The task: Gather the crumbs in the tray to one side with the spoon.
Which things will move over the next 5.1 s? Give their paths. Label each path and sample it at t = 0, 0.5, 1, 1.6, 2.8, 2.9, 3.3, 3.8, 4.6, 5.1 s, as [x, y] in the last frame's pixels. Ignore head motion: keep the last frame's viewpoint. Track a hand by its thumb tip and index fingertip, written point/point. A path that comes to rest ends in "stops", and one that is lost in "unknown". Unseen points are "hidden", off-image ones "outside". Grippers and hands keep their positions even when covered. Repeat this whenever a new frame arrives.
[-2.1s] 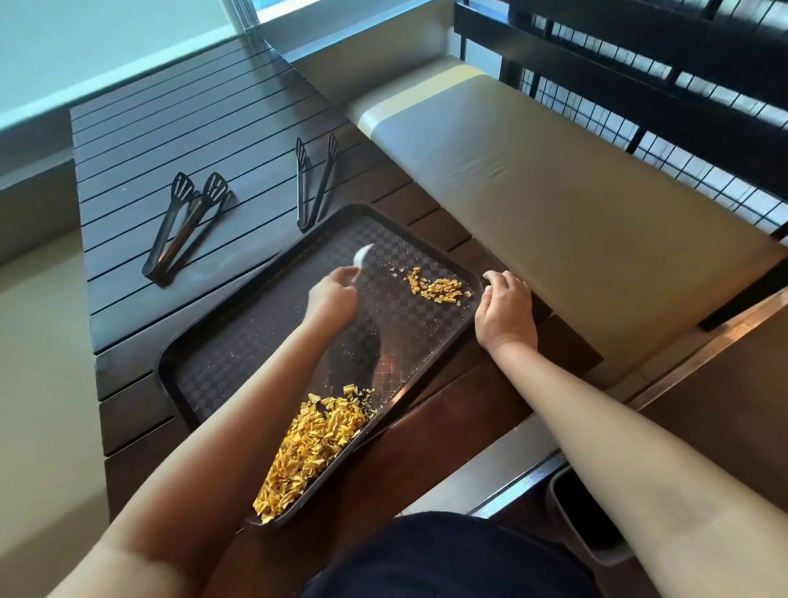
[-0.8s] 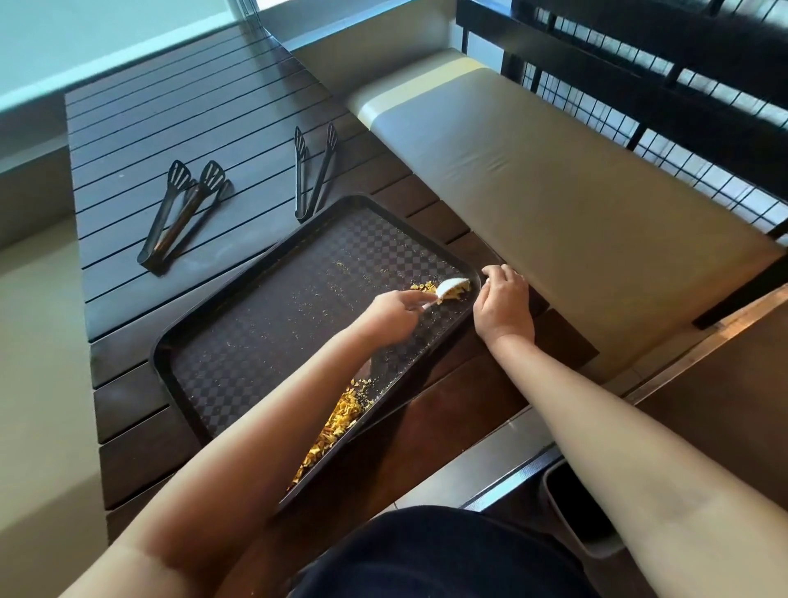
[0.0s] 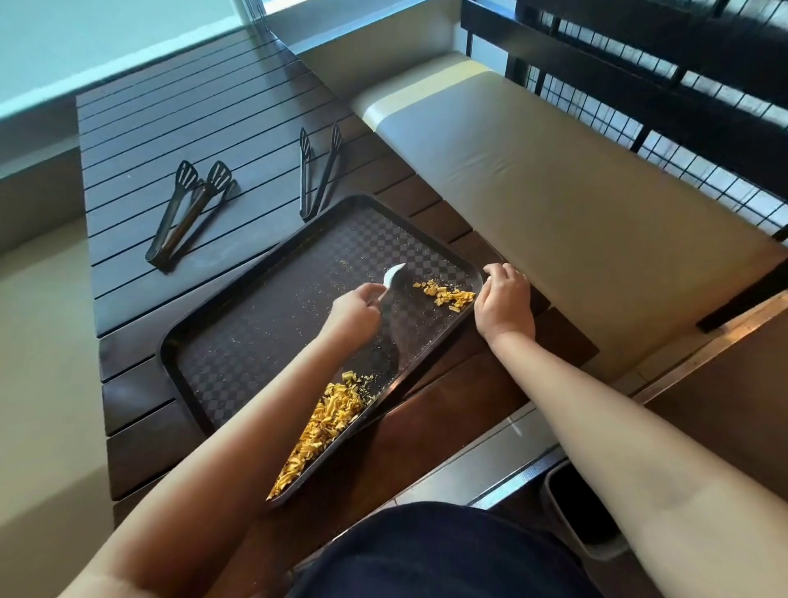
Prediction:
white plastic spoon: [390, 277] [406, 274] [429, 276] [428, 277] [443, 297] [433, 305] [436, 290] [443, 292] [437, 303] [415, 300]
left hand: [372, 301]/[385, 288] [390, 303]/[406, 288] [398, 297]/[422, 283] [406, 306]/[424, 293] [404, 292]/[431, 296] [394, 294]/[419, 298] [400, 299]/[421, 296] [405, 295]/[430, 293] [396, 304]/[424, 304] [377, 313]/[403, 309]

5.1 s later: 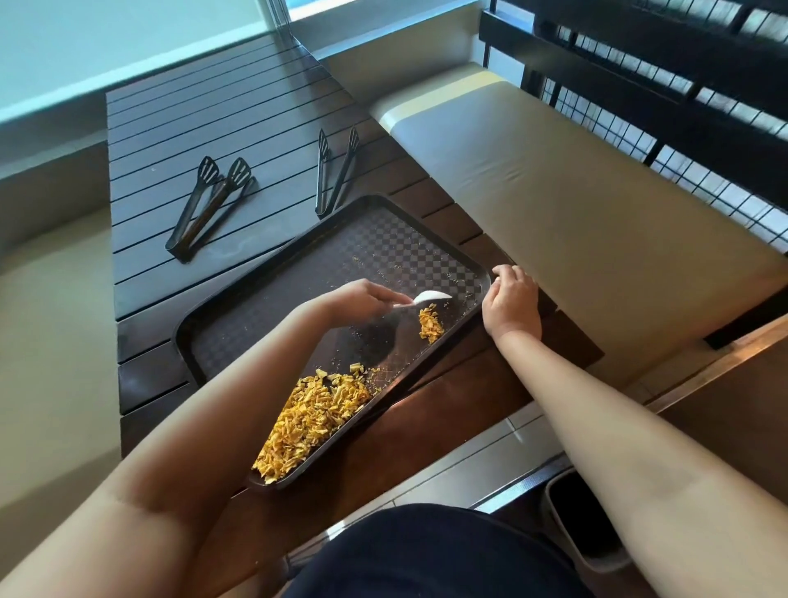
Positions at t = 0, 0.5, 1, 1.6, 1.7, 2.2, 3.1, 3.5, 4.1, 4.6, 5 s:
white plastic spoon: [425, 297] [440, 272] [451, 277] [437, 301] [433, 313] [436, 307] [425, 318] [402, 311] [394, 325] [401, 334] [398, 334]
left hand: [386, 308]/[413, 305] [406, 286]/[429, 282] [419, 290]/[439, 289] [400, 307]/[422, 306] [395, 310]/[417, 311] [396, 293]/[416, 298] [386, 317]/[410, 317] [360, 305]/[385, 306] [353, 317]/[375, 318] [366, 317]/[384, 320] [357, 338]/[378, 336]

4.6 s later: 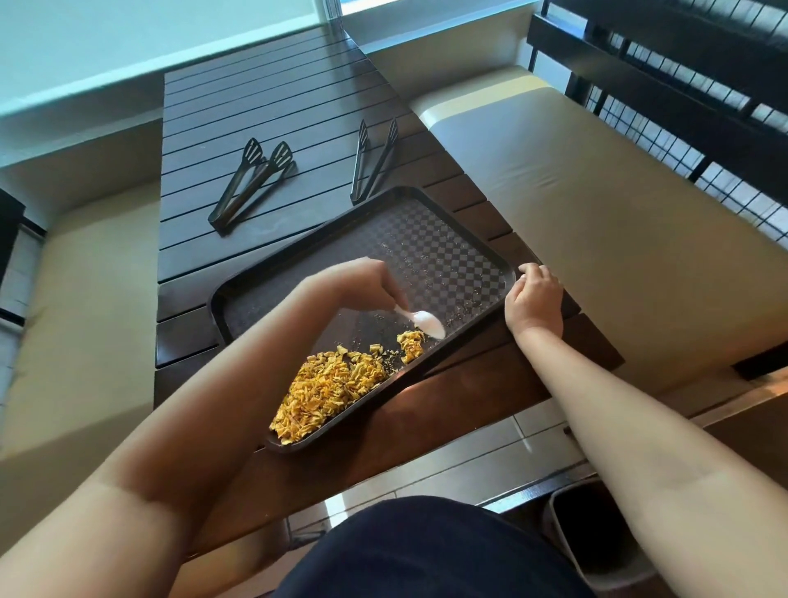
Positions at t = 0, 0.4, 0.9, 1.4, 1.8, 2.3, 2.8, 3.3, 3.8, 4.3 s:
white plastic spoon: [422, 321] [420, 321] [431, 302] [422, 304] [410, 332] [414, 314] [394, 305] [385, 347] [393, 310] [357, 350]
left hand: [390, 300]/[407, 305] [379, 319]/[399, 320] [396, 306]/[416, 303] [385, 298]/[409, 299] [370, 326]/[389, 328] [381, 323]/[400, 321] [361, 314]/[383, 310] [353, 347]/[372, 347] [361, 324]/[382, 321] [318, 346]/[342, 346]
right hand: [528, 278]/[524, 267] [528, 278]/[525, 267] [528, 279]/[525, 267] [529, 278]/[525, 268] [528, 278]/[524, 268] [513, 280]/[521, 269] [491, 307]/[527, 285] [467, 327]/[508, 299] stops

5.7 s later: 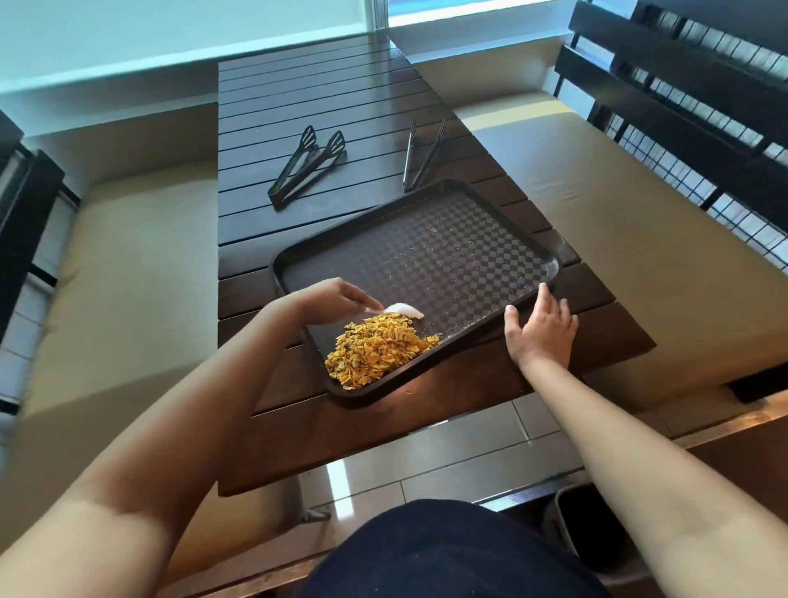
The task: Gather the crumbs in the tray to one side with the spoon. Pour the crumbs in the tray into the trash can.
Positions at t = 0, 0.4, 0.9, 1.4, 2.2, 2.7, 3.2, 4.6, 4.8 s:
dark brown plastic tray: [414, 280] [414, 280] [414, 280] [414, 280] [414, 280] [413, 279] [414, 292] [554, 224] [558, 227]
white plastic spoon: [398, 309] [403, 324] [415, 325] [391, 309] [391, 322] [305, 299] [291, 289] [419, 251] [429, 260]
pile of yellow crumbs: [373, 349] [372, 351] [373, 350] [373, 347] [373, 353] [374, 349] [352, 355] [431, 208] [436, 201]
left hand: [363, 309]/[384, 309] [366, 319]/[390, 319] [384, 308]/[404, 315] [356, 306]/[377, 308] [357, 326]/[375, 325] [308, 325]/[287, 325] [291, 323]/[289, 321] [482, 250]/[454, 267] [507, 271]/[484, 272]
right hand: [512, 307]/[547, 285] [512, 307]/[547, 285] [512, 307]/[546, 285] [511, 307]/[545, 285] [520, 306]/[545, 286] [543, 275]/[561, 250] [537, 285]/[556, 265] [663, 288]/[652, 301] [669, 303]/[656, 314]

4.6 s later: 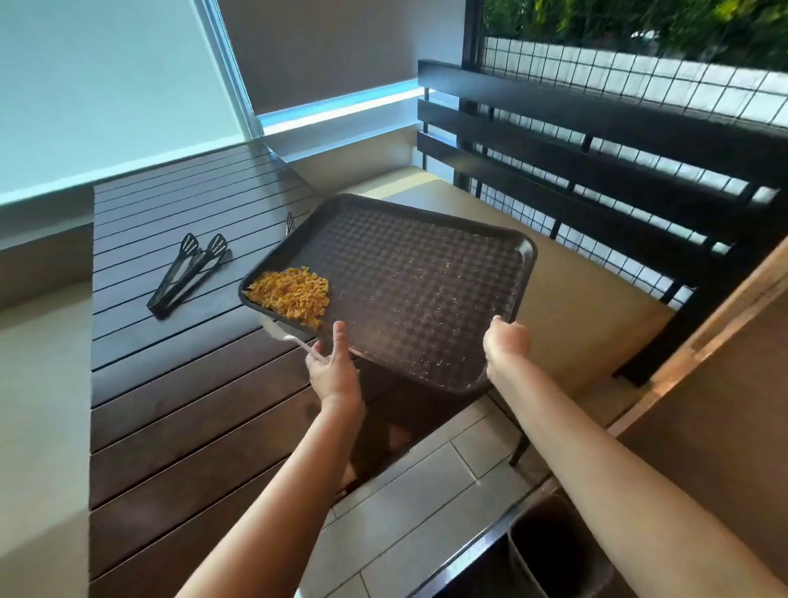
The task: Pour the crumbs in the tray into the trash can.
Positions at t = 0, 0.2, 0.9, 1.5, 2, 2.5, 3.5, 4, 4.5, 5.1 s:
dark brown plastic tray: [400, 286] [404, 289] [422, 370] [605, 501] outside outside outside outside outside outside
white plastic spoon: [286, 335] [298, 341] [322, 343] [494, 394] [602, 466] [613, 502] [535, 542] [553, 543] [563, 540] [561, 545]
pile of yellow crumbs: [292, 295] [294, 288] [342, 299] [538, 368] [646, 449] [661, 498] [572, 564] [567, 563] [568, 569] [571, 574]
left hand: [339, 323]/[327, 341] [367, 335]/[354, 339] [365, 408]/[367, 397] [499, 470]/[510, 470] [600, 547]/[617, 541] [604, 571]/[617, 565] [518, 541]/[521, 541] [534, 537]/[541, 534] [542, 539]/[553, 533] [544, 539]/[551, 538]
right hand: [497, 320]/[497, 331] [502, 331]/[500, 341] [594, 419]/[661, 423] [743, 550]/[735, 565] outside outside outside outside outside outside

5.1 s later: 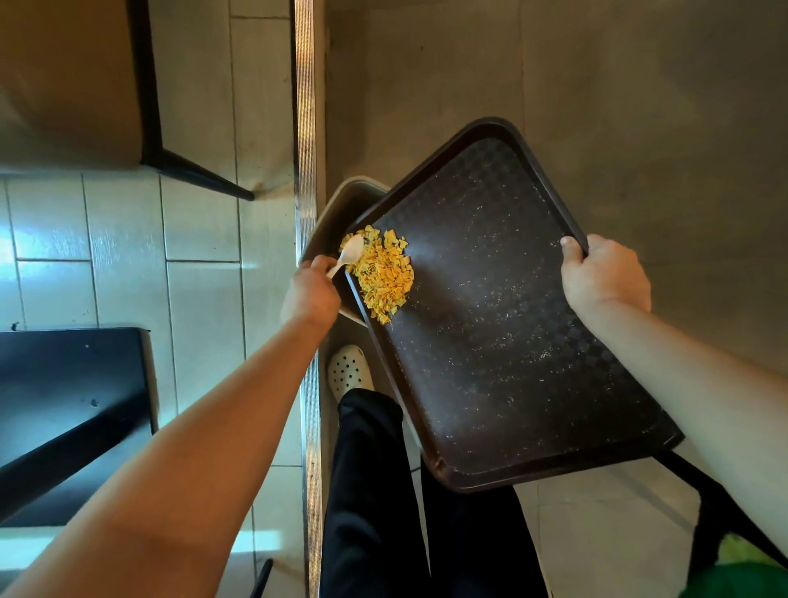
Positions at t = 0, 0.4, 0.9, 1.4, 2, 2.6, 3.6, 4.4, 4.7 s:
dark brown plastic tray: [502, 308] [528, 312] stops
white plastic spoon: [348, 255] [372, 260] [374, 246] [370, 270] [361, 262] [360, 263] [368, 255] [359, 262] [370, 264]
pile of yellow crumbs: [383, 271] [400, 281] [399, 280] [401, 282] [404, 284] stops
left hand: [325, 276]/[334, 258] [345, 293]/[354, 265] [359, 277]/[360, 251] [345, 307]/[353, 277] [343, 297]/[348, 268] [338, 301]/[347, 269] [347, 297]/[354, 263] [338, 302]/[343, 273] [348, 304]/[354, 277]
right hand: [574, 235]/[582, 268] [593, 230]/[605, 264] [589, 226]/[600, 259] [595, 232]/[605, 265] [597, 235]/[605, 266] [599, 239]/[609, 270] stops

